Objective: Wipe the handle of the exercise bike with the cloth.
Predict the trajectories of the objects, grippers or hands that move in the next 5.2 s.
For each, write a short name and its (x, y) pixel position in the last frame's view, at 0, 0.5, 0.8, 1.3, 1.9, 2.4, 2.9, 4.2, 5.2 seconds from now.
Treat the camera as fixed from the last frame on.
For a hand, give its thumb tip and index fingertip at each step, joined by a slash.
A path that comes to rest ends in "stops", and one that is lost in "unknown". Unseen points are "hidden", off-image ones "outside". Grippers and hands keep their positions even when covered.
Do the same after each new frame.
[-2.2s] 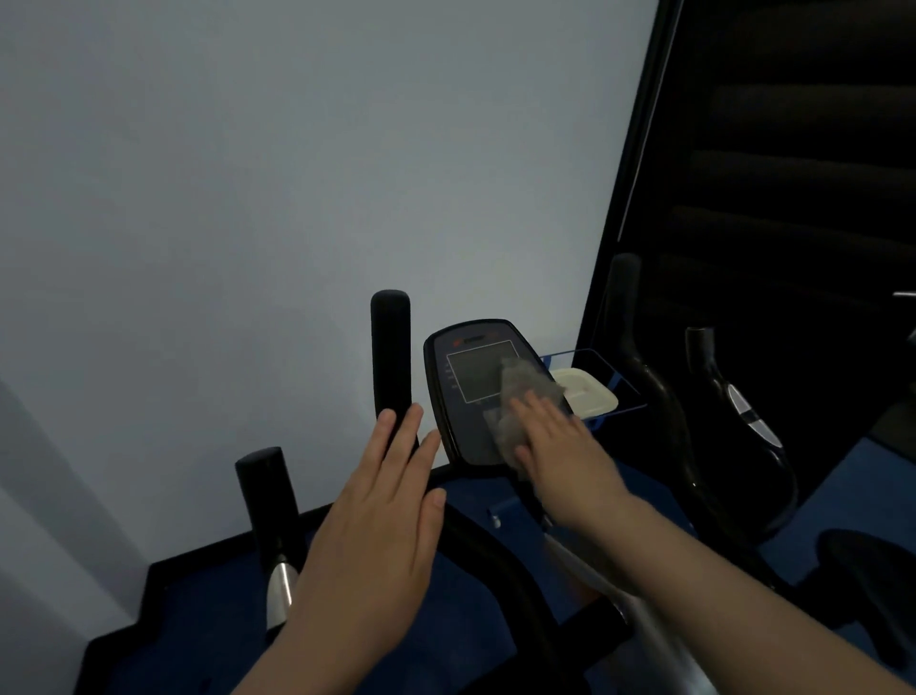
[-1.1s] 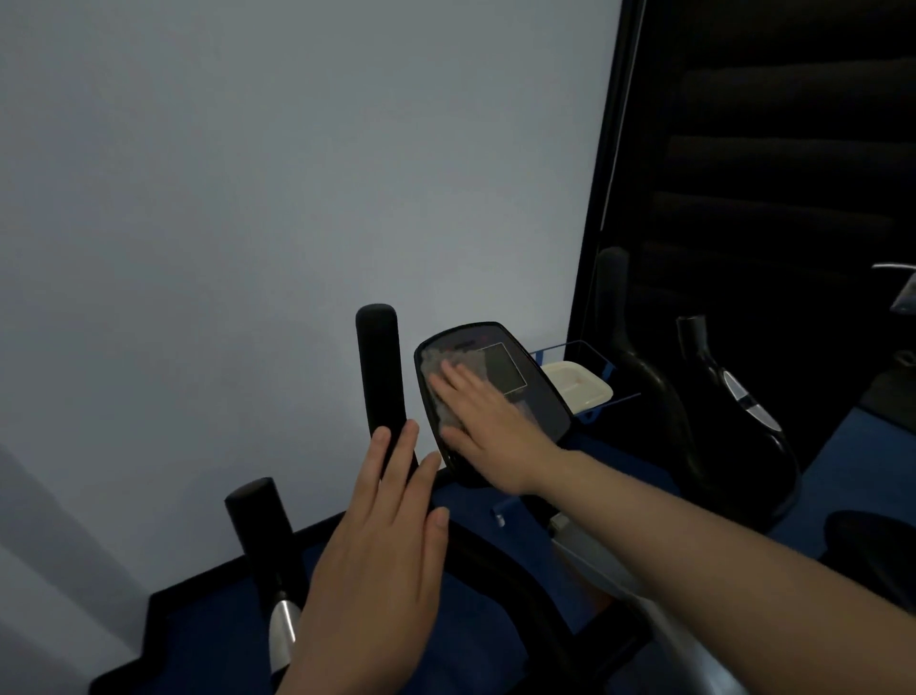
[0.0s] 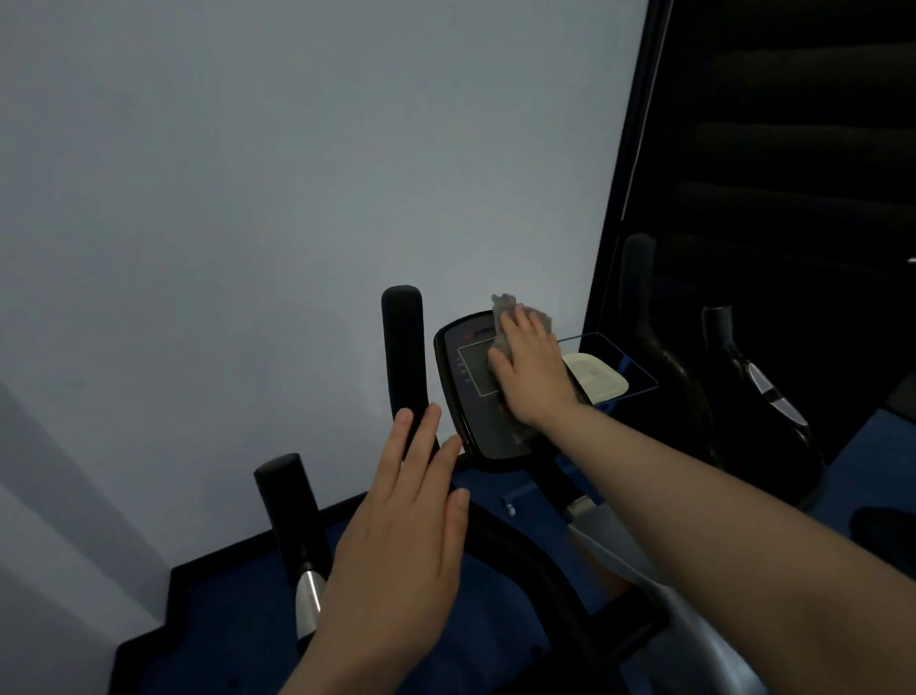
gray cloth: (514, 327) (521, 387) (538, 358) (474, 403) (550, 367) (497, 393) (464, 364) (492, 390) (597, 521)
left hand: (465, 490)/(466, 425) (468, 488)/(467, 432) (465, 488)/(463, 437) (471, 497)/(469, 437) (469, 492)/(465, 437) (472, 493)/(469, 436) (470, 492)/(468, 436) (460, 488)/(458, 437) (627, 669)/(603, 568)
right hand: (494, 345)/(505, 307) (507, 432)/(509, 374) (505, 383)/(519, 334) (479, 460)/(462, 398) (537, 396)/(559, 348) (482, 452)/(485, 384) (452, 409)/(444, 354) (479, 420)/(467, 372) (589, 541)/(580, 529)

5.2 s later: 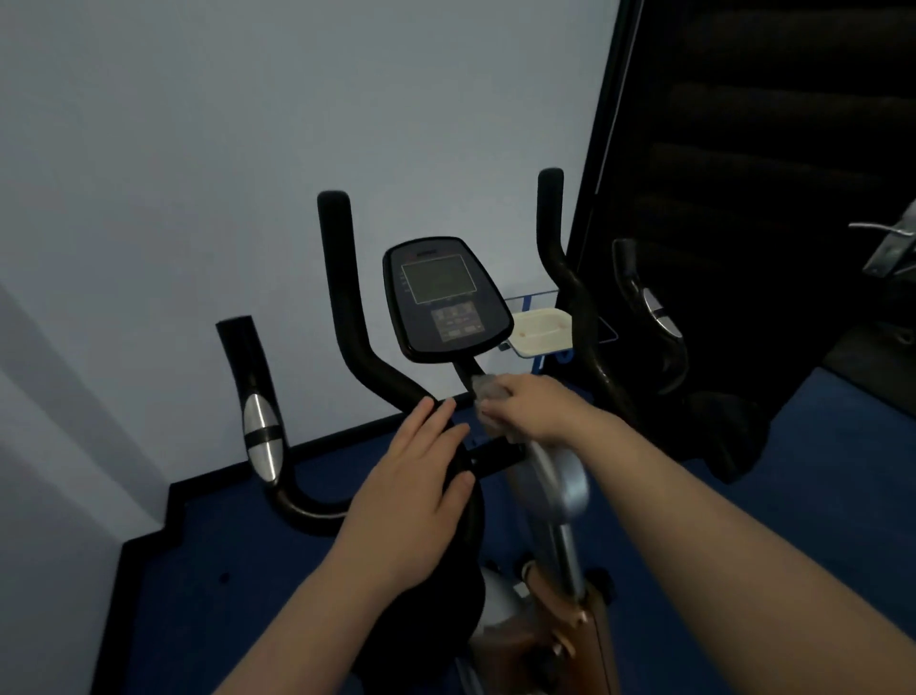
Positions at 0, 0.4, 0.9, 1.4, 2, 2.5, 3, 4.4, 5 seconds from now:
gray cloth: (491, 396) (556, 441) (552, 435) (512, 421) (489, 428) (500, 436) (454, 566) (384, 547) (397, 595)
left hand: (474, 464)/(473, 408) (475, 469)/(472, 412) (475, 471)/(474, 415) (473, 469)/(475, 414) (404, 498)/(419, 455) (373, 531)/(414, 505) (354, 532)/(379, 516) (298, 593)/(368, 574) (284, 572)/(350, 552)
right hand: (481, 406)/(480, 404) (539, 475)/(552, 430) (531, 478)/(546, 428) (500, 408)/(500, 422) (500, 406)/(490, 437) (493, 419)/(480, 436) (475, 534)/(446, 536) (356, 546)/(372, 543) (359, 609)/(379, 528)

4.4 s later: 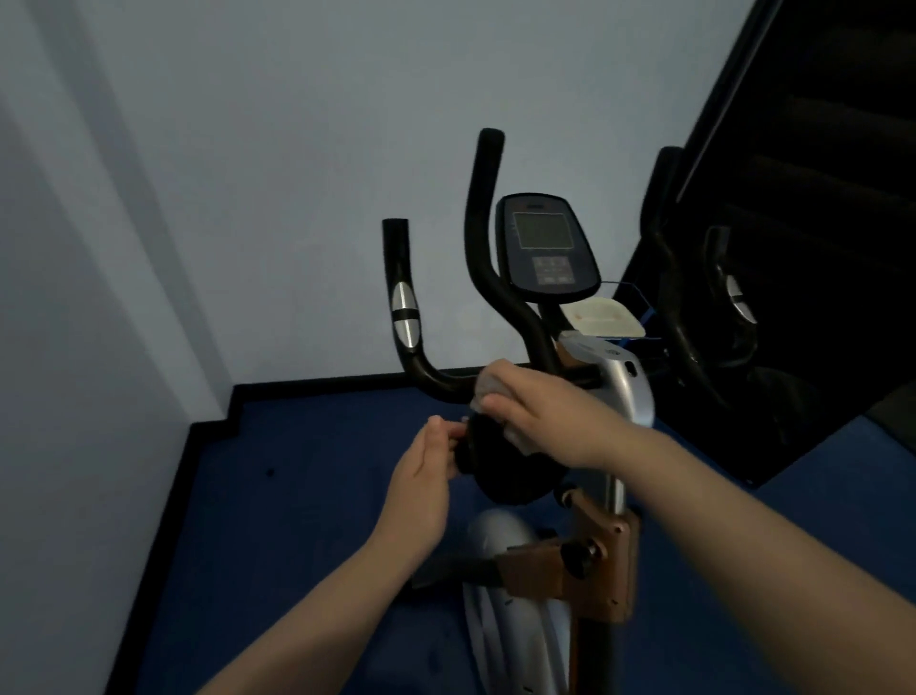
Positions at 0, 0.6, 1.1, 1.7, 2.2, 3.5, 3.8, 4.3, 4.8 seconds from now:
gray cloth: (497, 401) (517, 422) (489, 438) (600, 389) (573, 392) (548, 361) (535, 329) (525, 307) (480, 264)
left hand: (433, 416)/(474, 424) (425, 399)/(466, 403) (443, 395)/(492, 401) (470, 333)/(496, 344) (487, 371)/(468, 389) (460, 384)/(457, 394) (473, 313)/(456, 340) (452, 291)/(425, 322) (441, 281)/(413, 318)
right hand: (478, 393)/(485, 399) (489, 424)/(510, 375) (476, 447)/(480, 417) (583, 381)/(587, 353) (549, 390)/(557, 382) (528, 354)/(544, 346) (520, 321)/(537, 312) (511, 303)/(522, 291) (465, 251)/(479, 247)

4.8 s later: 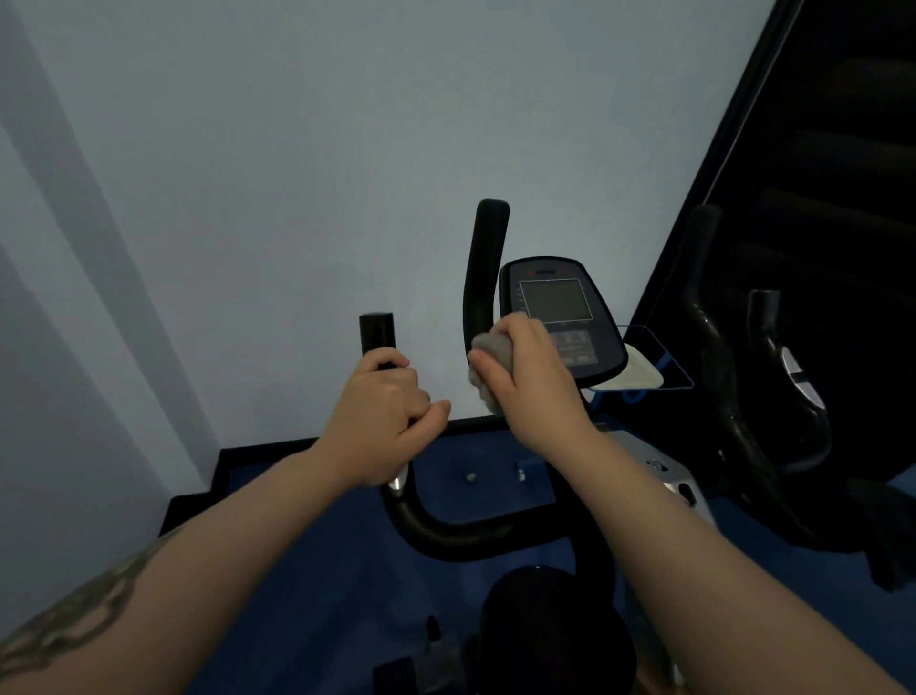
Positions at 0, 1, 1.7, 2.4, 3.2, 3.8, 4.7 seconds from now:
gray cloth: (491, 364) (496, 331) (497, 262) (539, 415) (588, 491) (527, 532) (428, 522)
left hand: (441, 391)/(407, 435) (439, 390)/(407, 436) (440, 393)/(405, 439) (451, 394)/(424, 453) (452, 438)/(462, 458) (419, 474)/(448, 439) (395, 403)/(410, 339)
right hand: (472, 350)/(489, 342) (480, 313)/(501, 310) (483, 249)/(509, 238) (511, 408)/(530, 396) (566, 500)/(577, 461) (506, 548)/(484, 500) (400, 513)/(443, 520)

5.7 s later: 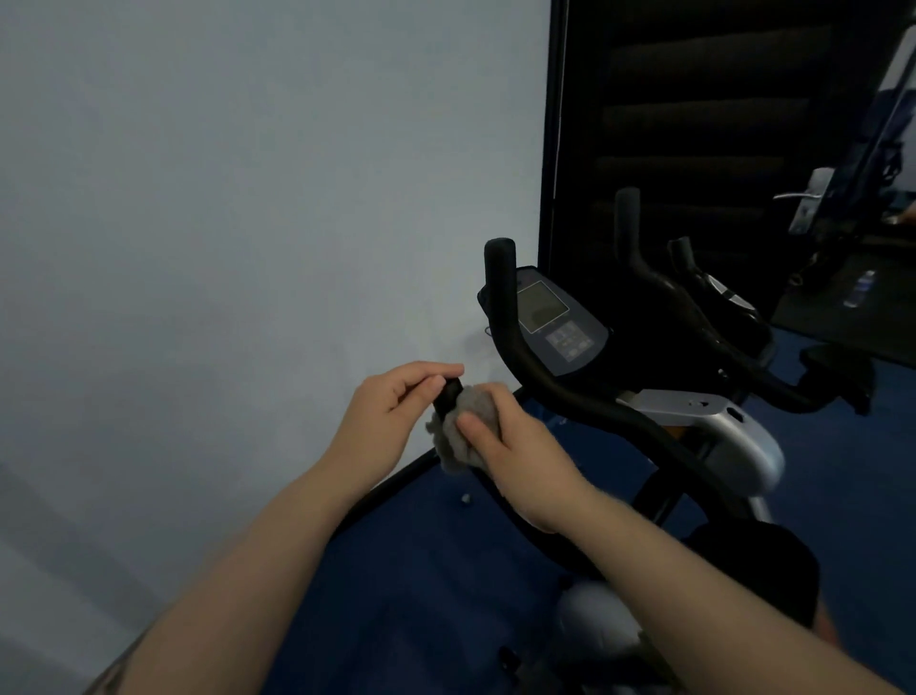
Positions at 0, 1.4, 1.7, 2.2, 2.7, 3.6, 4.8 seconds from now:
gray cloth: (462, 426) (582, 542) (580, 551) (637, 514) (600, 544) (536, 518) (461, 415)
left hand: (437, 379)/(464, 369) (517, 456)/(445, 405) (520, 464)/(454, 419) (552, 499)/(511, 444) (548, 498)/(513, 446) (446, 419)/(452, 377) (425, 416)/(444, 377)
right hand: (459, 411)/(456, 401) (575, 568)/(570, 548) (562, 573)/(564, 549) (641, 540)/(590, 503) (604, 569)/(568, 535) (501, 507)/(528, 502) (439, 427)/(439, 412)

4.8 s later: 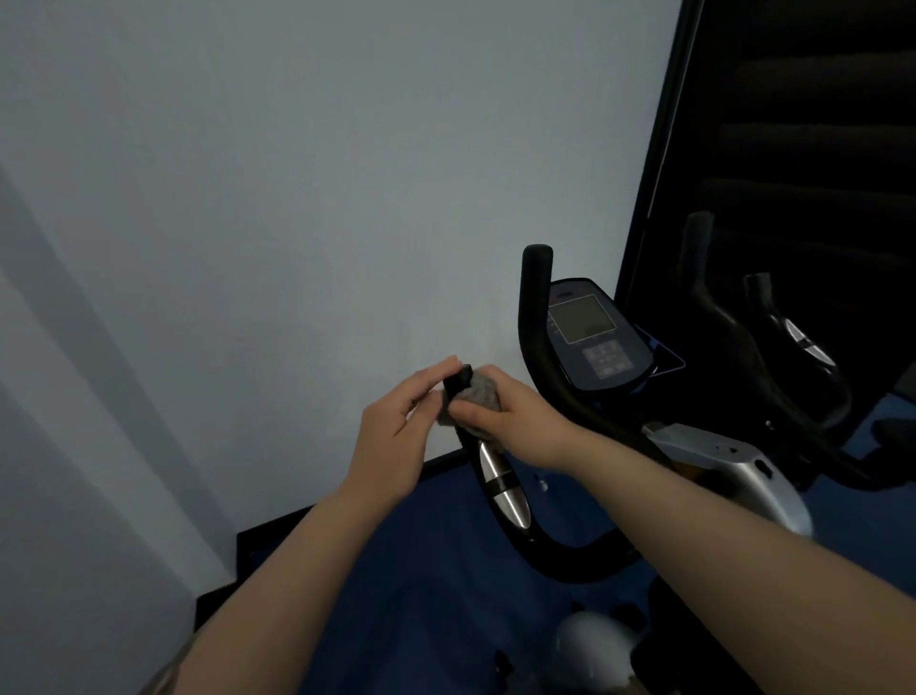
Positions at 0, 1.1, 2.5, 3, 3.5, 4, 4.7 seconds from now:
gray cloth: (472, 400) (471, 421) (683, 440) (690, 471) (667, 468) (711, 489) (753, 494)
left hand: (436, 392)/(459, 361) (439, 389)/(464, 361) (602, 461)/(577, 423) (612, 466)/(585, 509) (604, 479)/(593, 543) (611, 474)/(597, 540) (663, 555)/(679, 538)
right hand: (448, 406)/(454, 394) (452, 415)/(460, 400) (672, 457)/(666, 422) (683, 464)/(661, 465) (672, 449)/(657, 462) (708, 494)/(680, 454) (754, 492)/(725, 489)

